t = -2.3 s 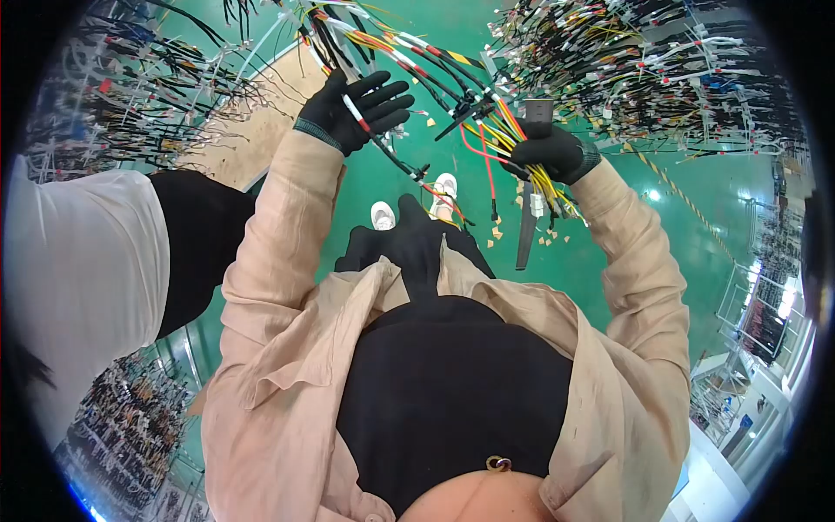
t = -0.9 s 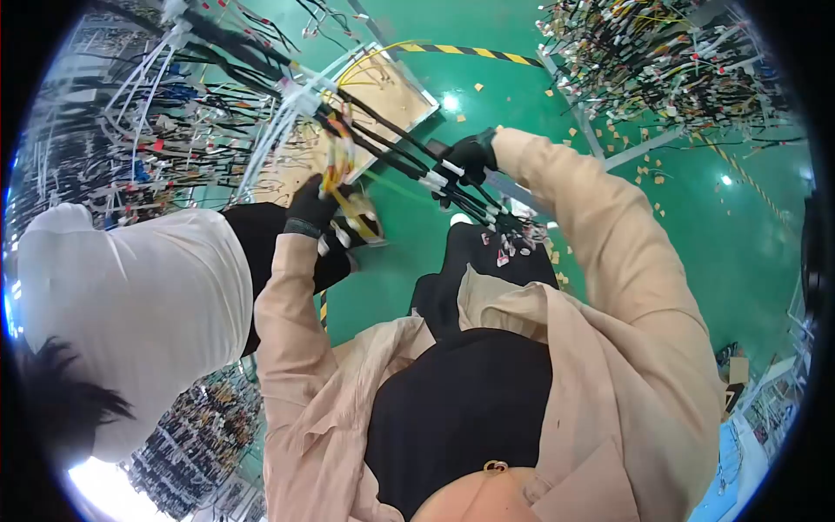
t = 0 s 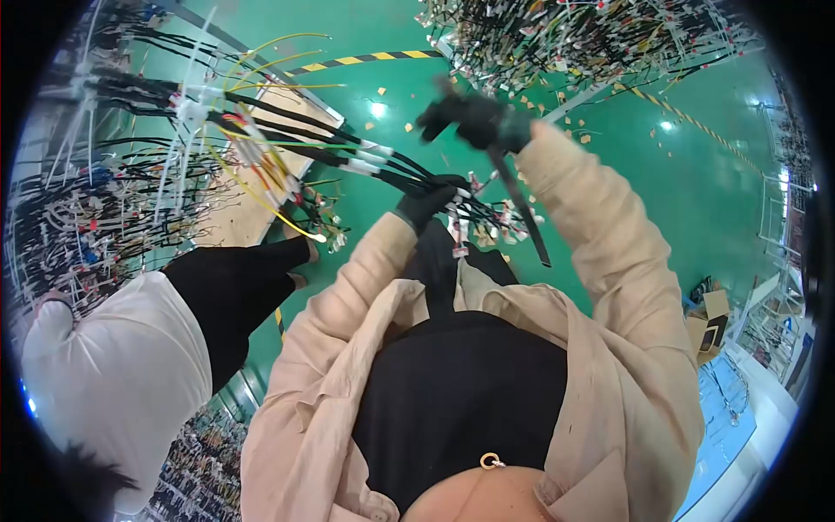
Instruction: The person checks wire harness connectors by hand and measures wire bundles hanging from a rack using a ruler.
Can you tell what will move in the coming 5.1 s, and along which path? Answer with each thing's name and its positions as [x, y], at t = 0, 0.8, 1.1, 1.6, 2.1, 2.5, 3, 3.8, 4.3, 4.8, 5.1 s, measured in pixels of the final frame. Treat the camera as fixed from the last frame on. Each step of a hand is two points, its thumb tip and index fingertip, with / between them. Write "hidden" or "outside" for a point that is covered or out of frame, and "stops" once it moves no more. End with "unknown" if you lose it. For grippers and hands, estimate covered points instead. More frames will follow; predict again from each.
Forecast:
black wire harness bundle with white connectors: [359, 154] [410, 150] [432, 147] [479, 134] [469, 153] [475, 153] [475, 152] [479, 160] [442, 171] [453, 174] [454, 176]
steel ruler: [506, 176] [566, 163] [649, 202] [670, 203] [628, 155] [626, 150] [628, 154] [651, 142] [589, 147] [603, 169] [606, 168]
left hand: [452, 191]/[462, 180] [503, 177]/[509, 156] [510, 182]/[524, 164] [553, 178]/[557, 166] [537, 186]/[544, 180] [534, 192]/[541, 185] [528, 189]/[539, 178] [531, 203]/[535, 169] [535, 209]/[538, 204] [541, 226]/[549, 211] [542, 227]/[551, 224]
right hand: [442, 131]/[431, 133] [548, 180]/[541, 174] [618, 195]/[604, 180] [657, 189]/[641, 181] [625, 136]/[605, 139] [630, 131]/[576, 101] [630, 127]/[595, 123] [645, 120]/[620, 108] [579, 172]/[563, 162] [605, 175]/[596, 181] [612, 172]/[603, 182]

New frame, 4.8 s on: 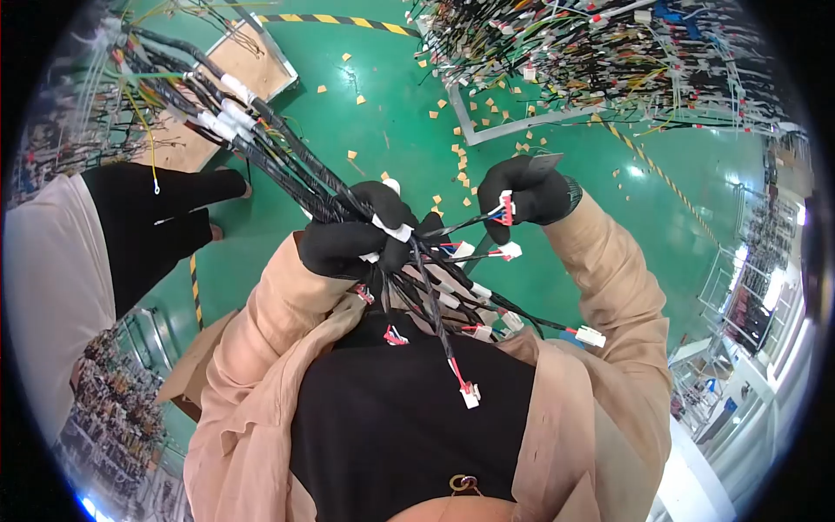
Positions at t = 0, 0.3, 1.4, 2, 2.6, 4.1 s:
black wire harness bundle with white connectors: [298, 172] [293, 176] [286, 166] [304, 164] [316, 164] [317, 174]
steel ruler: [511, 202] [511, 203] [535, 224] [525, 202] [519, 213] [550, 263]
left hand: [394, 257]/[404, 243] [394, 259]/[399, 261] [378, 232]/[405, 187] [391, 217]/[405, 189] [402, 218]/[412, 188] [406, 229]/[413, 228]
right hand: [510, 212]/[499, 214] [517, 211]/[503, 219] [462, 216]/[452, 201] [497, 228]/[483, 209] [525, 185]/[524, 221] [507, 231]/[499, 207]

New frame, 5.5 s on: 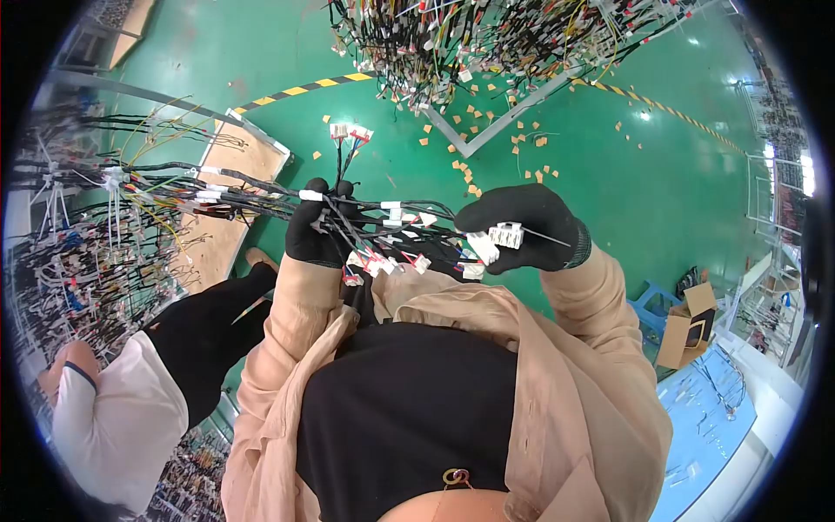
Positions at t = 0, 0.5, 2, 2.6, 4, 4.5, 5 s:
black wire harness bundle with white connectors: [274, 200] [268, 217] [241, 255] [246, 251] [262, 240] [260, 238] [257, 233]
steel ruler: [543, 236] [542, 236] [423, 222] [409, 227] [456, 245] [418, 270] [415, 275]
left hand: [310, 204]/[320, 183] [310, 217]/[319, 197] [298, 276]/[330, 237] [302, 273]/[332, 243] [334, 251]/[355, 241] [343, 256]/[352, 249] [351, 253]/[355, 247]
right hand: [490, 271]/[463, 220] [489, 277]/[461, 236] [384, 200]/[359, 175] [364, 185]/[375, 213] [409, 237]/[392, 219] [375, 260]/[357, 245] [367, 267]/[345, 258]

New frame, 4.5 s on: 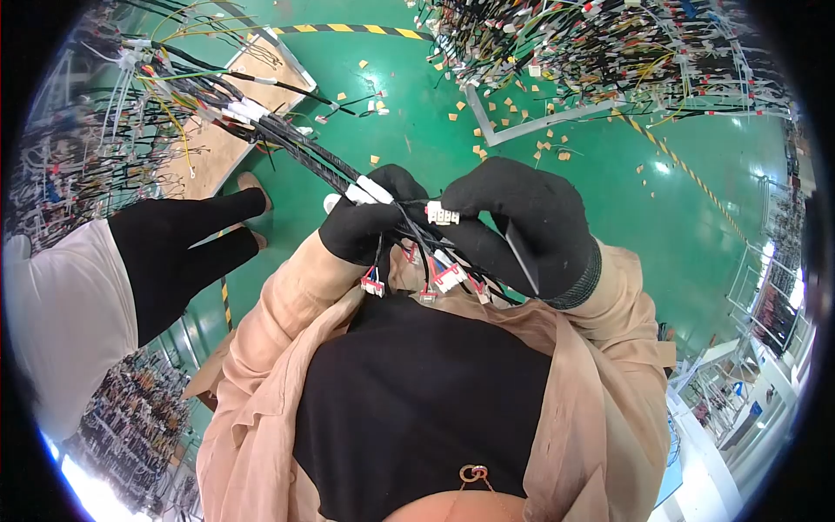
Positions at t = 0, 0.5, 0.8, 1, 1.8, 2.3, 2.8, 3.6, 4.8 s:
black wire harness bundle with white connectors: [313, 157] [311, 149] [305, 150] [303, 150] [303, 157] [307, 162] [310, 151] [317, 160] [290, 145]
steel ruler: [521, 257] [516, 261] [507, 263] [514, 263] [533, 256] [528, 207] [514, 254] [523, 245] [512, 228]
left hand: [403, 209]/[412, 205] [412, 209]/[418, 203] [419, 241]/[425, 218] [417, 235]/[422, 213] [390, 211]/[401, 206] [398, 215]/[400, 216] [395, 184]/[403, 173] [411, 223]/[423, 203] [376, 175]/[376, 181]
right hand: [466, 229]/[458, 206] [451, 233]/[441, 217] [441, 237]/[431, 222] [442, 240]/[433, 221] [449, 244]/[449, 217] [509, 164]/[501, 172] [468, 268]/[476, 219] [487, 292]/[472, 273] [477, 237]/[474, 189]

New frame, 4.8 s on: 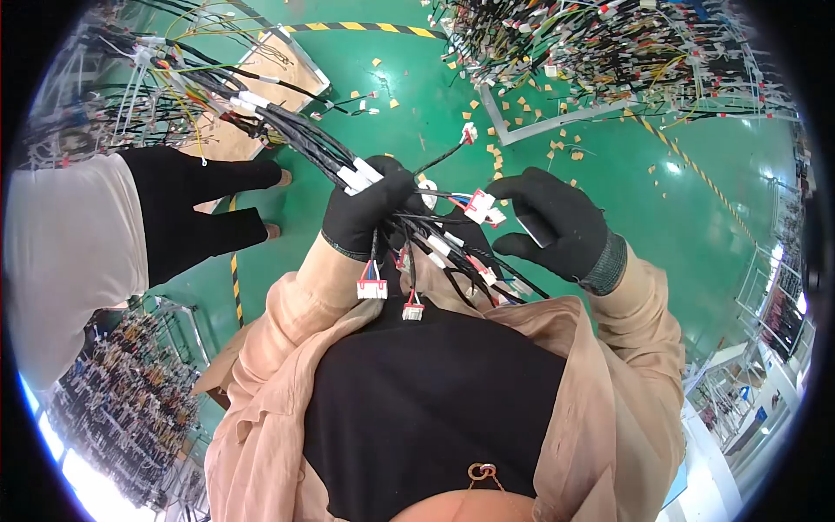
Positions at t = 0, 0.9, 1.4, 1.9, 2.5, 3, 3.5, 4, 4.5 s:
black wire harness bundle with white connectors: [313, 144] [326, 146] [327, 149] [332, 147] [329, 149] [338, 153] [325, 147] [322, 159] [326, 158]
steel ruler: [535, 230] [566, 246] [568, 250] [560, 242] [545, 252] [547, 180] [543, 258] [552, 242] [554, 243]
left hand: [400, 175]/[400, 180] [415, 176]/[417, 176] [417, 181]/[416, 183] [414, 179]/[424, 194] [411, 180]/[421, 194] [426, 213]/[423, 180] [418, 192]/[414, 197] [415, 211]/[415, 204] [422, 228]/[427, 213]
right hand: [499, 238]/[498, 191] [522, 271]/[507, 257] [526, 273]/[509, 257] [506, 281]/[495, 250] [489, 282]/[488, 250] [505, 178]/[501, 161] [512, 269]/[512, 248] [509, 265]/[493, 263] [514, 271]/[500, 267]

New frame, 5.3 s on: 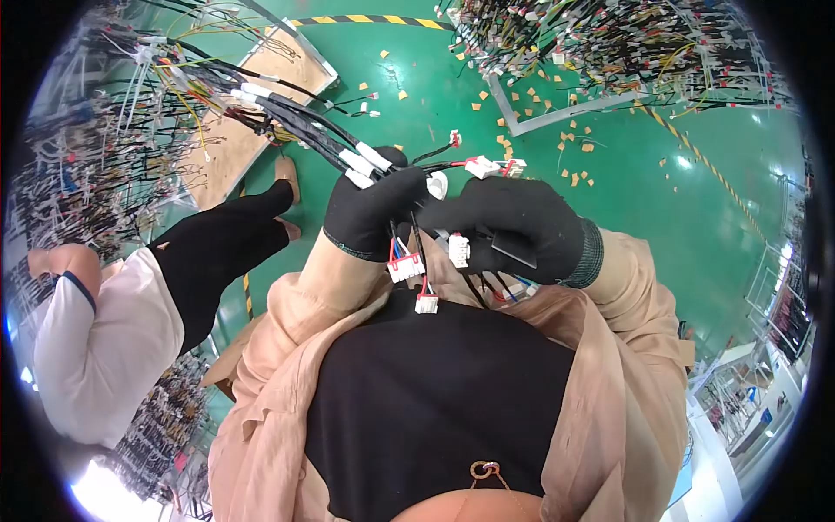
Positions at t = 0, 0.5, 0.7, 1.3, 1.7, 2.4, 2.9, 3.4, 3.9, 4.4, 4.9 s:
black wire harness bundle with white connectors: [320, 134] [318, 127] [323, 130] [306, 117] [302, 126] [259, 148] [244, 156] [229, 171] [251, 159] [271, 149] [272, 162]
steel ruler: [514, 249] [551, 172] [533, 162] [467, 253] [401, 239] [360, 297] [345, 309] [332, 318] [384, 362] [427, 266] [398, 292]
left hand: [414, 177]/[413, 191] [413, 174]/[416, 174] [421, 189]/[424, 171] [401, 155]/[398, 148] [373, 174]/[376, 169] [303, 247]/[324, 176] [303, 230]/[316, 185] [318, 235]/[325, 219] [326, 204]/[335, 208] [334, 193]/[353, 186] [324, 262]/[346, 202]
right hand: [467, 243]/[443, 231] [486, 180]/[476, 163] [493, 149]/[482, 139] [444, 248]/[438, 215] [378, 262]/[380, 242] [333, 284]/[317, 262] [324, 286]/[299, 241] [301, 292]/[274, 255] [337, 312]/[320, 272] [363, 279]/[348, 256] [374, 327]/[354, 306]

